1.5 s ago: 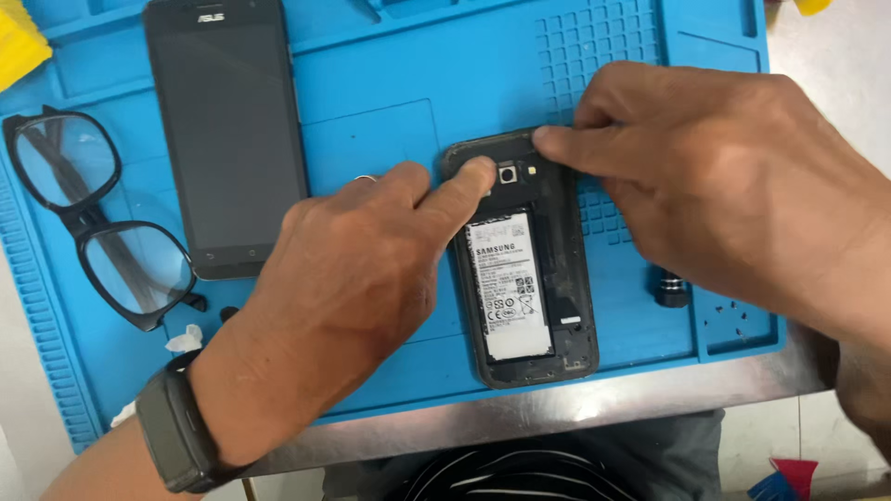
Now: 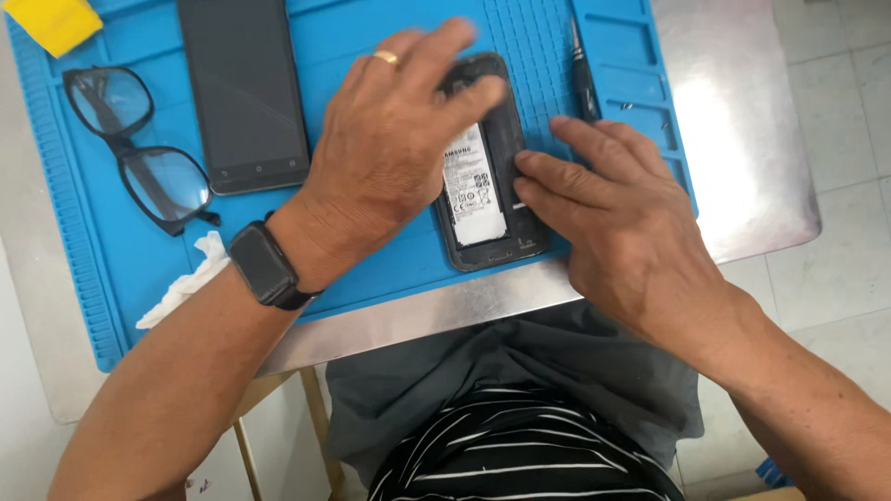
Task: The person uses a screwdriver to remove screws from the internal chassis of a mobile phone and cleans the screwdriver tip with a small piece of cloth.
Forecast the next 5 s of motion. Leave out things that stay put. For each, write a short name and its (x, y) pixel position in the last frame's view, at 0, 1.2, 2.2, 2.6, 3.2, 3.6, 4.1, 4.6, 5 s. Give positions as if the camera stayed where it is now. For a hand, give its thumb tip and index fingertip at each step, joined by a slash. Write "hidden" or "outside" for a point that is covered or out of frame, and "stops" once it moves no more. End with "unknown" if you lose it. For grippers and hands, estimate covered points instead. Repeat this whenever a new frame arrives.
black Samsung phone with exposed battery: (486, 164) (481, 157) (507, 204) (475, 140) (448, 91) (422, 115) (534, 186) (662, 235) (599, 301)
left hand: (453, 96)/(491, 86) (439, 112)/(497, 94) (547, 131)/(455, 6) (503, 152)/(456, 16) (435, 133)/outside (425, 152)/(374, 73) (532, 281)/(464, 104) (612, 326)/(652, 293) (608, 330)/(472, 136)
right hand: (559, 202)/(520, 184) (526, 194)/(496, 179) (696, 177)/(651, 155) (717, 207)/(696, 148) (577, 277)/(565, 203) (441, 158)/(425, 90) (563, 205)/(594, 99) (731, 259)/(724, 173) (706, 278)/(693, 219)

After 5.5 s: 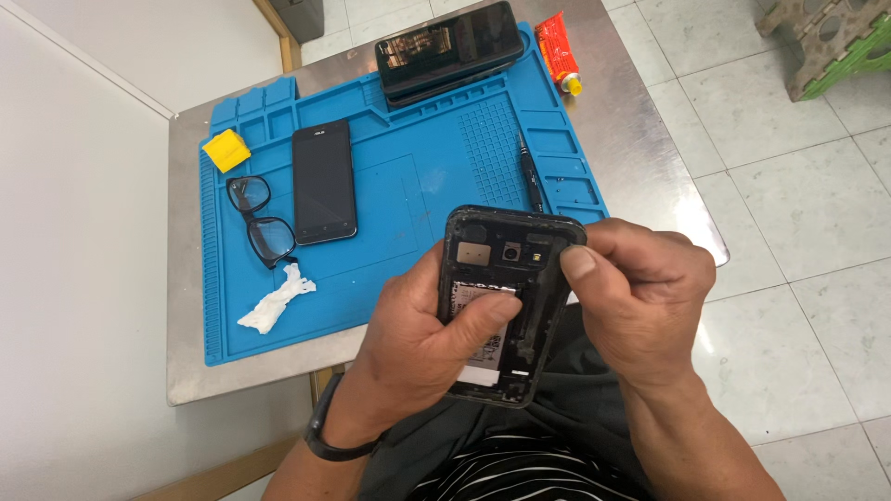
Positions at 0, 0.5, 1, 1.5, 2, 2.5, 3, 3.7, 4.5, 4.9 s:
black Samsung phone with exposed battery: (504, 305) (525, 311) (526, 327) (520, 327) (516, 325) (525, 331) (518, 333) (492, 306) (481, 298) (467, 307)
left hand: (505, 301)/(504, 246) (530, 324)/(505, 237) (537, 320)/(530, 250) (534, 342)/(515, 255) (531, 335)/(514, 253) (538, 342)/(538, 261) (531, 329)/(530, 276) (483, 287)/(495, 248) (463, 292)/(458, 226) (441, 294)/(455, 261)
right hand: (572, 247)/(566, 263) (601, 256)/(576, 265) (579, 250)/(566, 268) (541, 262)/(569, 288) (531, 257)/(550, 276) (530, 289)/(551, 292) (513, 299)/(527, 284) (532, 282)/(530, 292) (513, 309)/(501, 300) (499, 327)/(489, 305)

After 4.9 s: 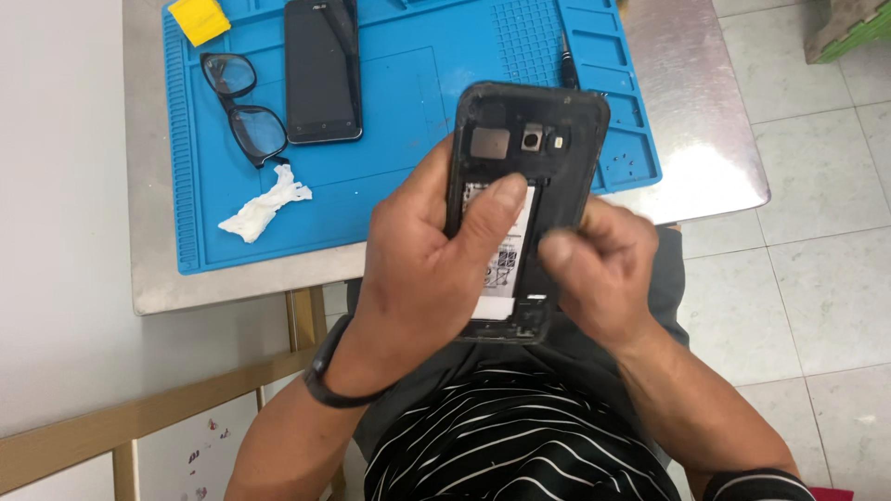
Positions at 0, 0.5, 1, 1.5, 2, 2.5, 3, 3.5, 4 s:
black Samsung phone with exposed battery: (519, 212) (519, 192) (524, 209) (544, 254) (549, 174) (561, 156) (566, 156) (560, 147) (550, 145)
left hand: (508, 184)/(517, 151) (497, 146)/(530, 138) (514, 159)/(552, 134) (549, 227)/(569, 190) (554, 118)/(580, 116) (565, 109)/(576, 95) (576, 120)/(589, 86) (561, 112)/(564, 74) (557, 96)/(561, 89)
right hand: (549, 240)/(532, 218) (501, 308)/(510, 299) (510, 313)/(530, 322) (631, 218)/(636, 276) (633, 105)/(634, 192) (603, 200)/(636, 246) (600, 243)/(580, 253) (578, 249)/(558, 266) (565, 266)/(563, 284)

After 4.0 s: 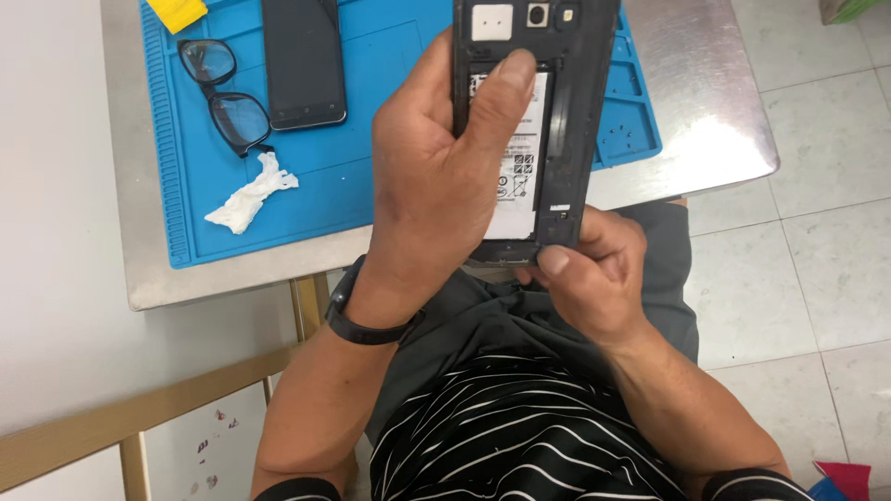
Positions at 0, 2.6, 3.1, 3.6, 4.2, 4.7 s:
black Samsung phone with exposed battery: (529, 122) (474, 78) stops
black precision screwdriver: (549, 43) (549, 43) (551, 56) (381, 191) (498, 125) outside
crumpled white cloth: (251, 195) (232, 179) (240, 208) (283, 180) (212, 139) (210, 190)
left hand: (520, 67)/(530, 60) (239, 196)/(235, 188) (225, 224)/(230, 196) (279, 184)/(283, 174) (228, 170)/(237, 174) (170, 186)/(123, 158)
right hand: (548, 251)/(549, 269) (680, 102)/(681, 69) (565, 99)/(553, 69) (447, 202)/(422, 210) (568, 112)/(580, 157) outside

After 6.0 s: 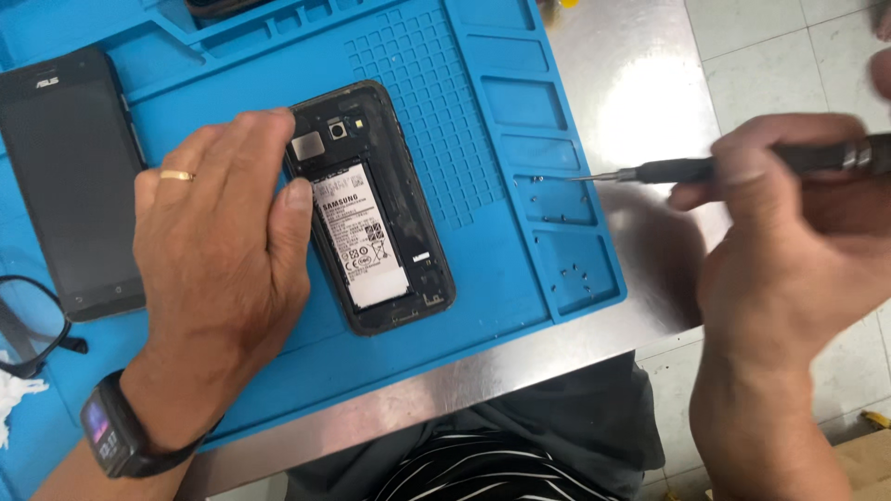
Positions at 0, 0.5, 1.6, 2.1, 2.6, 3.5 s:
black precision screwdriver: (724, 167) (681, 169) (724, 144) (485, 10) (455, 20) (447, 33)
left hand: (294, 181)/(288, 123) (313, 187)/(292, 124) (302, 201)/(273, 123) (277, 174)/(252, 115) (269, 193)/(298, 153) (280, 193)/(305, 157)
right hand: (733, 126)/(778, 118) (698, 142)/(792, 100) (763, 115)/(826, 85) outside outside (467, 17)/outside

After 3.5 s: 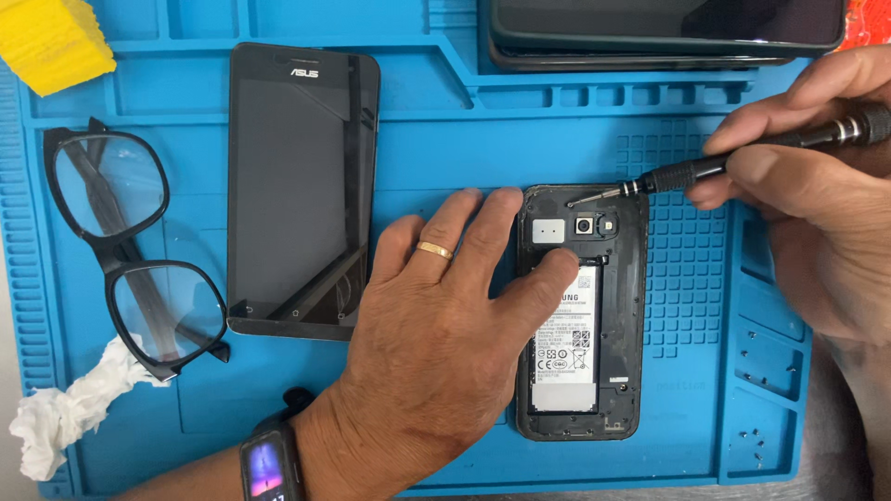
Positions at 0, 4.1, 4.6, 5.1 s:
black precision screwdriver: (724, 163) hidden (700, 132) outside

